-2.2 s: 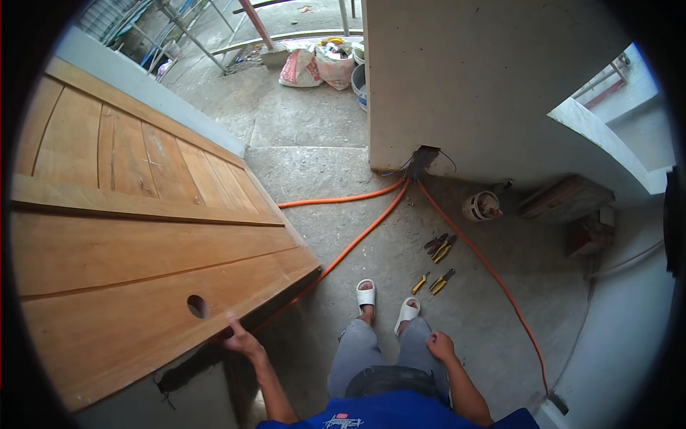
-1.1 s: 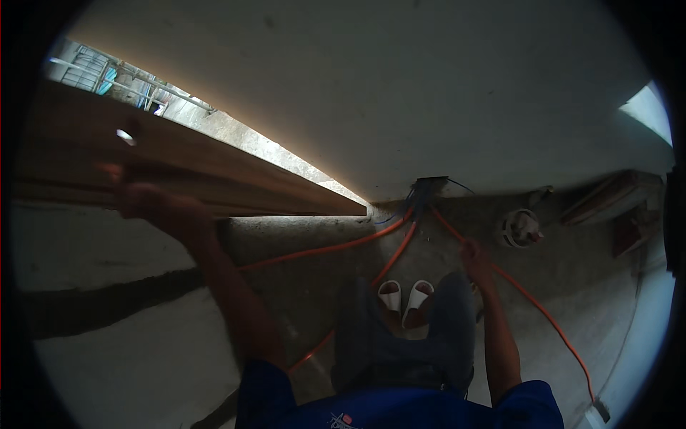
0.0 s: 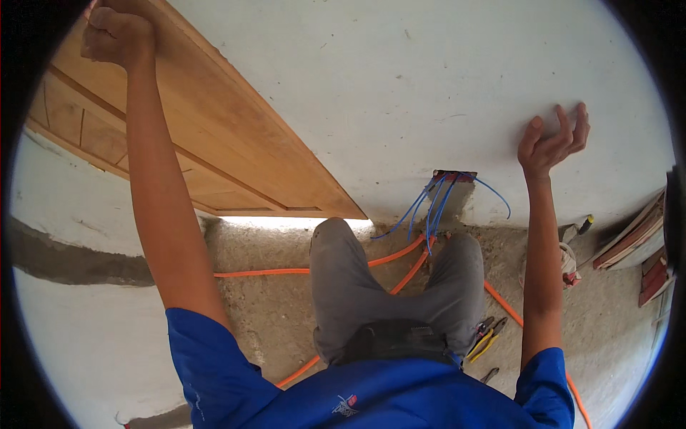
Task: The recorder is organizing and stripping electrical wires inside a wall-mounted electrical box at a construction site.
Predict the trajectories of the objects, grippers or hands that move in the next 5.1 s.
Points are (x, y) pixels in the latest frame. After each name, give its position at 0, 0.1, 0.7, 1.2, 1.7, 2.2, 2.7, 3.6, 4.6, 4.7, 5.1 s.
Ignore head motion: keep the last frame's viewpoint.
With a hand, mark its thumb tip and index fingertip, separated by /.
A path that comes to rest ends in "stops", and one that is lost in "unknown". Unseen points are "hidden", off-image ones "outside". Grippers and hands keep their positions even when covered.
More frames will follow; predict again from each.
wooden panel door: (193, 134) (194, 139) (280, 159) stops
bunch of blue electrical wires: (434, 204) (434, 204) (434, 204) (435, 198) (434, 199) (432, 203) (437, 204) (430, 195) (425, 187) (428, 188) (431, 204)
right hand: (538, 115)/(560, 106) (536, 114)/(557, 104) (533, 113)/(559, 103) (495, 199)/(506, 191) (427, 233)/(432, 221) (423, 236)/(431, 248) (408, 242)/(416, 246) (428, 206)/(422, 206) (447, 215)/(451, 203) (444, 208)/(448, 195) (440, 204)/(430, 208)

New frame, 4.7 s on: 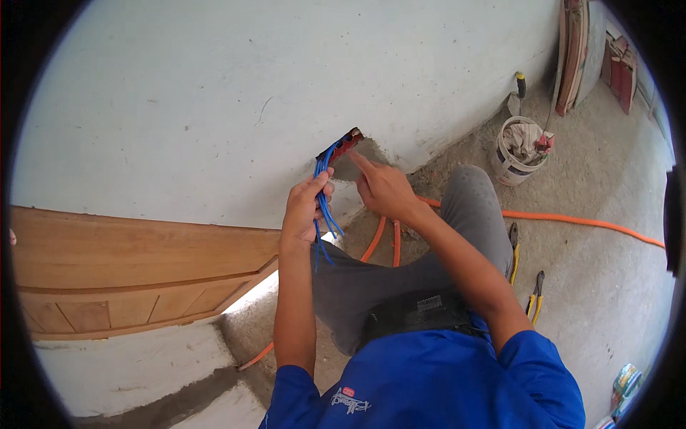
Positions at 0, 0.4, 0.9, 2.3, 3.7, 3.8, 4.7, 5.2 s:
bunch of blue electrical wires: (323, 177) (345, 186) (349, 177) (352, 172) (354, 172) (353, 172) (358, 170) (362, 170)
left hand: (324, 172)/(334, 173) (361, 200)/(363, 199) (343, 196)/(350, 193) (360, 181)/(357, 174) (358, 175)/(358, 170) (359, 176)/(359, 171) (374, 169)/(379, 169) (344, 172)/(353, 169)
right hand: (361, 180)/(358, 166) (355, 180)/(352, 189) (371, 188)/(367, 191) (357, 167)/(355, 169) (364, 172)/(366, 177) (365, 174)/(367, 179) (384, 178)/(376, 185) (372, 185)/(377, 195)

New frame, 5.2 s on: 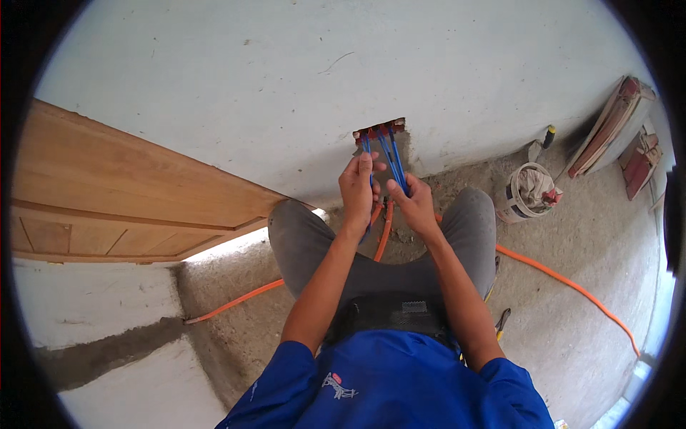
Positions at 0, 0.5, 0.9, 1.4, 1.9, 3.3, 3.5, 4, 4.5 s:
bunch of blue electrical wires: (386, 161) (382, 155) (379, 156) (374, 159) (385, 157) (385, 156) (387, 156) (389, 155) (398, 154)
left hand: (369, 156)/(376, 157) (358, 157)/(363, 153) (359, 157)/(352, 148) (354, 157)/(364, 157) (378, 159)/(384, 157) (362, 164)/(363, 163) (366, 162)/(369, 166) (360, 161)/(374, 165) (371, 169)/(381, 168)
right hand: (392, 179)/(391, 189) (403, 173)/(399, 188) (402, 173)/(398, 189) (401, 174)/(396, 186) (407, 174)/(404, 184) (413, 177)/(409, 188) (413, 178)/(409, 188) (419, 181)/(418, 189) (423, 178)/(423, 185)

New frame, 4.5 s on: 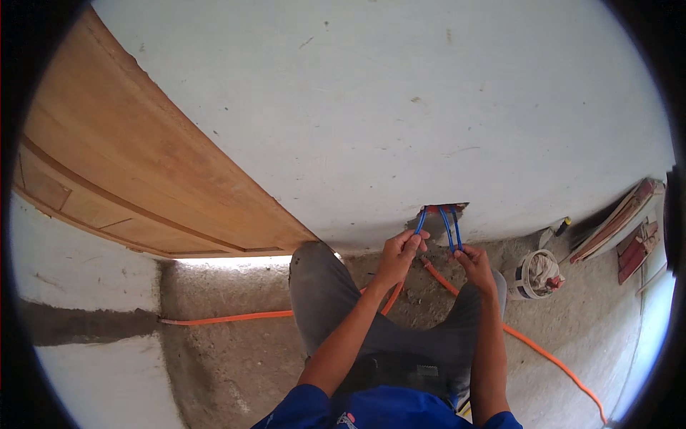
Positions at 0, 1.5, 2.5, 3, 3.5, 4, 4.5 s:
bunch of blue electrical wires: (442, 226) (424, 233) (436, 237) (439, 235) (435, 228) stops
left hand: (418, 237)/(426, 237) (409, 297)/(411, 273) (409, 268)/(403, 252) (446, 229)/(428, 225) (441, 230)/(426, 227) (431, 225)/(420, 224) (435, 226)/(425, 229)
right hand: (456, 252)/(453, 258) (445, 255)/(441, 260) (455, 256)/(460, 247) (458, 258)/(462, 252) (451, 261)/(454, 254) (458, 251)/(464, 240) (440, 253)/(434, 255)

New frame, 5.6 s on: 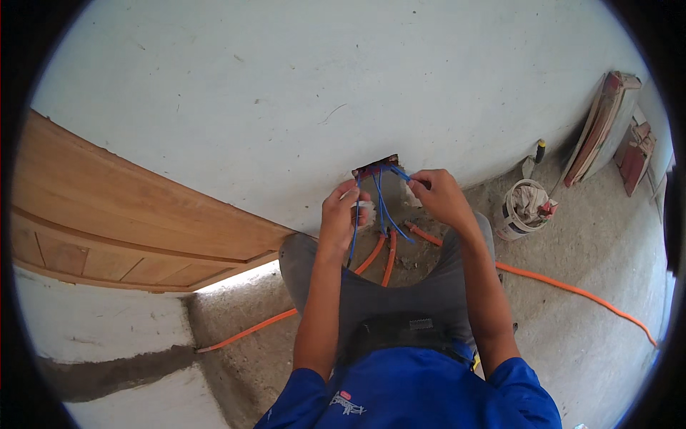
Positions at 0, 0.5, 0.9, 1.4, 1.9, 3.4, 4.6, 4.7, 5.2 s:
bunch of blue electrical wires: (378, 193) (380, 194) (384, 196) (387, 193) (396, 185) (373, 190) (375, 192) (374, 192) (375, 178)
left hand: (358, 190)/(358, 187) (372, 195)/(382, 190) (375, 199)/(383, 194) (382, 191)/(380, 184) (376, 170)/(382, 165) (362, 190)/(370, 186) (370, 195)/(371, 189) (370, 195)/(371, 188) (370, 184)/(371, 177)
right hand: (411, 185)/(414, 187) (386, 213)/(386, 203) (395, 205)/(394, 198) (396, 212)/(390, 202) (409, 180)/(406, 174) (380, 191)/(381, 186) (384, 197)/(384, 193) (381, 198)/(382, 194) (387, 191)/(384, 183)

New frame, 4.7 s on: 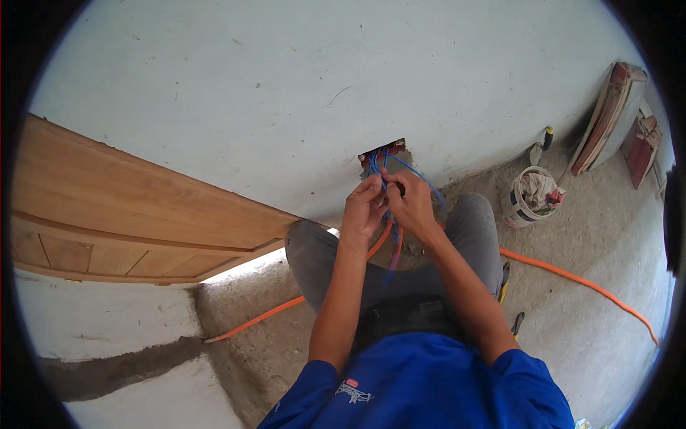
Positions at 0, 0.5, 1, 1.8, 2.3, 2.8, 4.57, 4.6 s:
bunch of blue electrical wires: (382, 177) (382, 163) (388, 169) (390, 179) (383, 184) (384, 189) (381, 175) (380, 175)
left hand: (377, 180)/(378, 173) (378, 169)/(378, 162) (367, 160)/(372, 160) (375, 154)/(375, 163) (380, 159)/(379, 150) (377, 172)/(368, 155) (385, 154)/(387, 157) (383, 154)/(385, 156)
right hand: (388, 183)/(389, 179) (395, 176)/(392, 168) (400, 155)/(395, 147) (391, 161)/(385, 156) (392, 151)/(389, 144) (388, 148)/(388, 145) (385, 172)/(379, 167) (382, 172)/(375, 167)

